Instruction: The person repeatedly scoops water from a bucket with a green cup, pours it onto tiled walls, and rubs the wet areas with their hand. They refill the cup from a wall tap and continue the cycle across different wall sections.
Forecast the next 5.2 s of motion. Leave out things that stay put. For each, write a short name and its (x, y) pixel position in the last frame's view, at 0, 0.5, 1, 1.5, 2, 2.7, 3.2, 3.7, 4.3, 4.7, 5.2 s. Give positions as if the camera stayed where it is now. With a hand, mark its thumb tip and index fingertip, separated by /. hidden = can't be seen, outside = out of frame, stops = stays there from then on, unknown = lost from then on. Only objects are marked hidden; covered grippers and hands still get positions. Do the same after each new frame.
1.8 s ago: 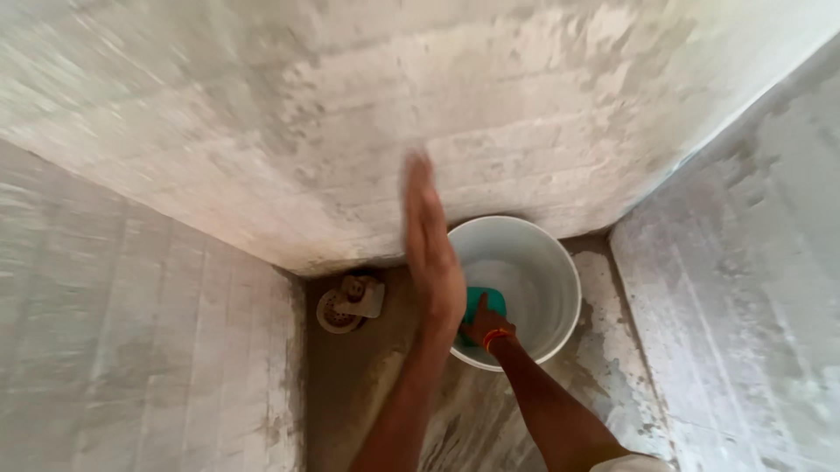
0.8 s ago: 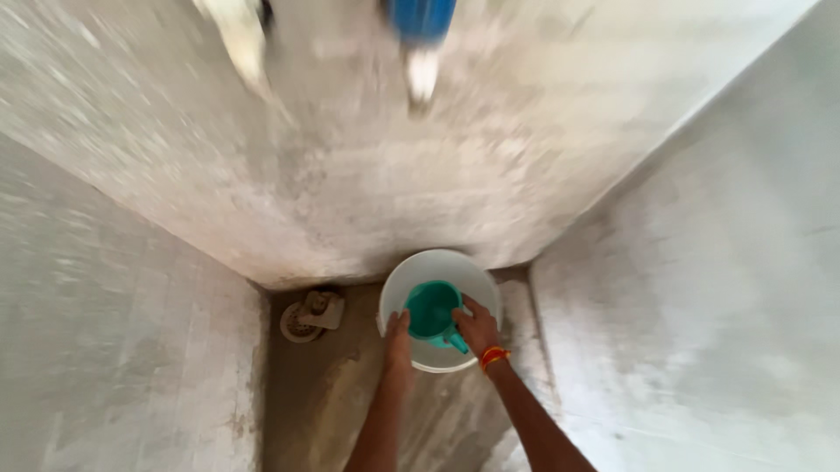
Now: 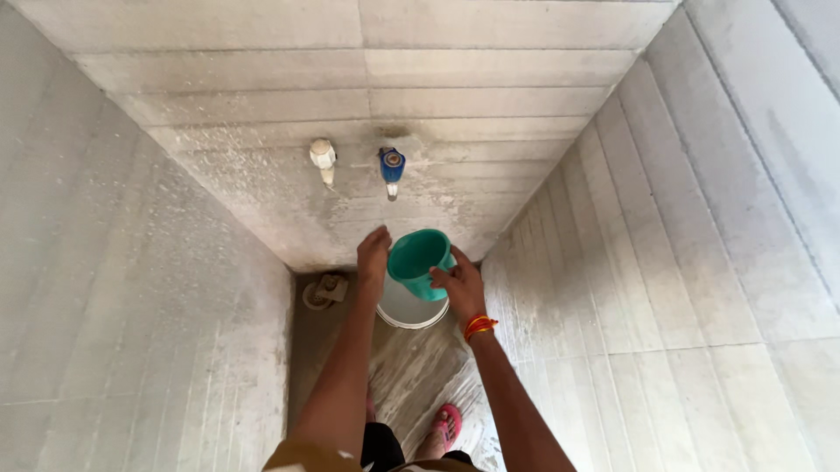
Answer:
green plastic mug: (421, 264) (419, 249) (423, 242) (427, 239) (405, 231) (407, 242) (415, 262) (441, 253) (433, 258) (437, 259) (425, 268)
blue tap handle: (391, 164) (387, 173) (387, 177) (386, 182) (407, 149) stops
left hand: (388, 237)/(385, 225) (384, 175)/(397, 151) (398, 164)/(379, 171) (390, 194)/(396, 168) (405, 192)/(390, 166) (360, 241)/(376, 247) (393, 254)/(404, 252) (404, 237)/(417, 262) (420, 258)/(420, 236) (426, 256)/(418, 229) (407, 266)/(397, 249)
right hand: (432, 270)/(446, 245) (429, 253)/(447, 233) (429, 243)/(453, 229) (432, 238)/(453, 225) (414, 236)/(429, 214) (421, 242)/(429, 224) (419, 249)/(423, 231) (460, 245)/(468, 236) (458, 258)/(461, 263) (456, 254)/(452, 262) (450, 270)/(449, 271)

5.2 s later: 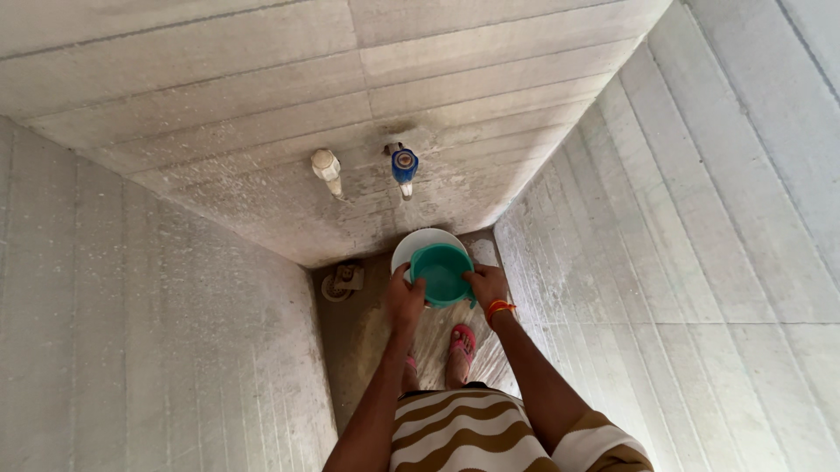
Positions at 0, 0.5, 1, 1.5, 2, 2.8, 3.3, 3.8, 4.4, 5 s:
left hand: (423, 277)/(410, 260) (424, 292)/(418, 281) (422, 294)/(416, 282) (422, 293)/(417, 281) (421, 295)/(415, 282) (420, 284)/(412, 273) (422, 287)/(419, 280) (421, 283)/(416, 274) stops

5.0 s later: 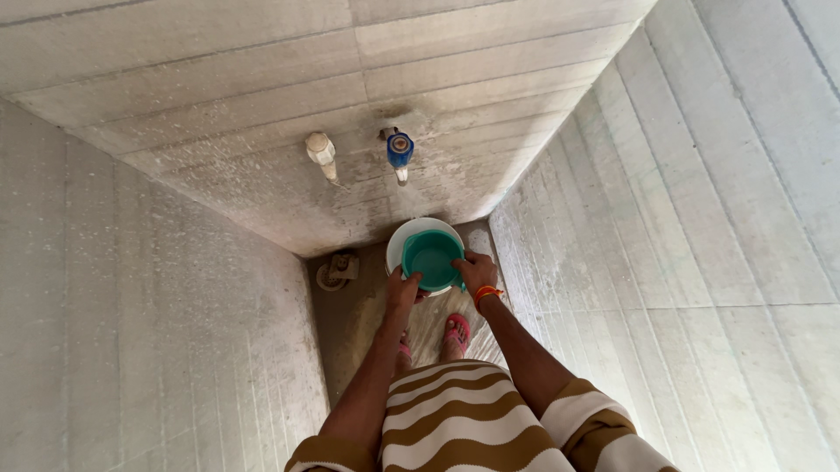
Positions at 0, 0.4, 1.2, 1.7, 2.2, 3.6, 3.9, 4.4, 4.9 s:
green plastic mug: (432, 260) (433, 259) (432, 260) (433, 260) (432, 258) (431, 258) (430, 260) (486, 241) (423, 226)
left hand: (419, 273)/(411, 263) (419, 273)/(412, 263) (419, 273)/(410, 264) (419, 273)/(413, 263) (418, 272)/(411, 262) (416, 271)/(413, 262) (414, 263)/(420, 273) (399, 270)/(404, 271) (394, 277)/(400, 272)
right hand: (455, 261)/(458, 257) (456, 260)/(459, 255) (455, 261)/(459, 256) (456, 260)/(458, 257) (455, 259)/(458, 256) (451, 256)/(459, 251) (448, 258)/(454, 253) (451, 255)/(456, 239) (448, 231)/(452, 213)

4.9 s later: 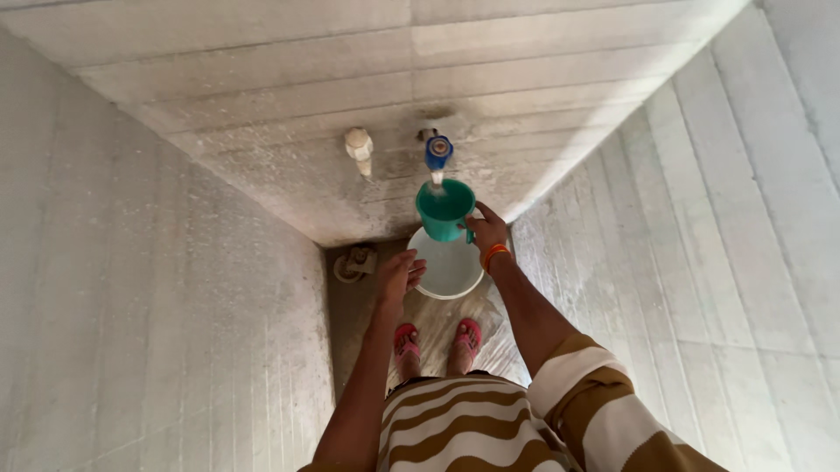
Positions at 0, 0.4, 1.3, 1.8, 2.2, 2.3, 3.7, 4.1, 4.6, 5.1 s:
green plastic mug: (445, 210) (448, 203) (430, 253) (440, 316) (402, 359) (361, 348) (334, 367) (337, 364) (324, 376) (315, 366)
left hand: (410, 258)/(416, 254) (415, 253)/(415, 243) (412, 263)/(401, 247) (385, 293)/(389, 287) (322, 341)/(328, 330) (290, 353)/(296, 344) (319, 358)/(324, 347) (313, 348)/(323, 341) (263, 358)/(294, 339) (245, 350)/(272, 334)
right hand: (469, 217)/(475, 201) (471, 218)/(478, 196) (449, 266)/(459, 247) (453, 317)/(458, 297) (396, 349)/(406, 323) (348, 343)/(354, 323) (340, 366)/(338, 345) (348, 364)/(349, 347) (337, 364)/(340, 344) (309, 352)/(313, 346)

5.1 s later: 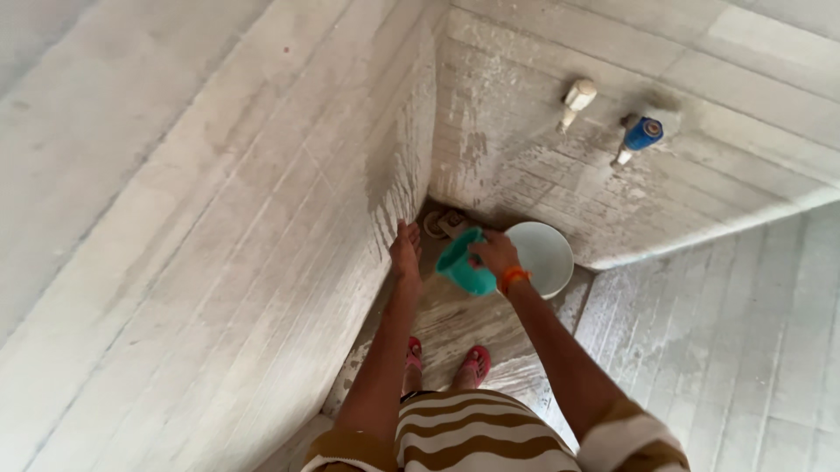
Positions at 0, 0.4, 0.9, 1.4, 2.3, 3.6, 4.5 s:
green plastic mug: (467, 262) (426, 68) (459, 120) (488, 205) (522, 173) (602, 171) (478, 220)
left hand: (399, 223)/(414, 225) (401, 176)/(418, 178) (391, 95)/(410, 93) (391, 134)/(409, 136) (405, 101)/(432, 99) (471, 185)/(492, 177) (413, 204)/(417, 198)
right hand: (472, 246)/(470, 245) (429, 50)/(438, 19) (501, 99)/(491, 89) (479, 159)/(493, 164) (568, 142)/(566, 151) (623, 177)/(629, 159) (482, 195)/(485, 197)

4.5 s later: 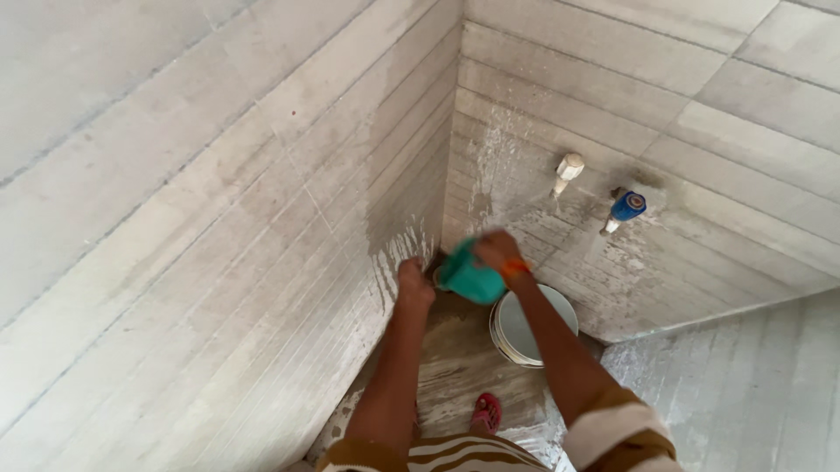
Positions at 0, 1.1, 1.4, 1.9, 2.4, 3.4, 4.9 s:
green plastic mug: (471, 273) (485, 319) (511, 114) (539, 268) (560, 264) (542, 257) (487, 292)
left hand: (416, 255)/(421, 251) (422, 247)/(426, 247) (448, 174)/(457, 170) (462, 222)/(481, 225) (466, 240)/(485, 242) (483, 241)/(501, 243) (459, 264)/(470, 266)
right hand: (476, 250)/(479, 253) (482, 268)/(490, 263) (525, 104)/(549, 65) (566, 255)/(563, 258) (568, 273)/(573, 263) (553, 272)/(569, 262) (523, 294)/(519, 281)

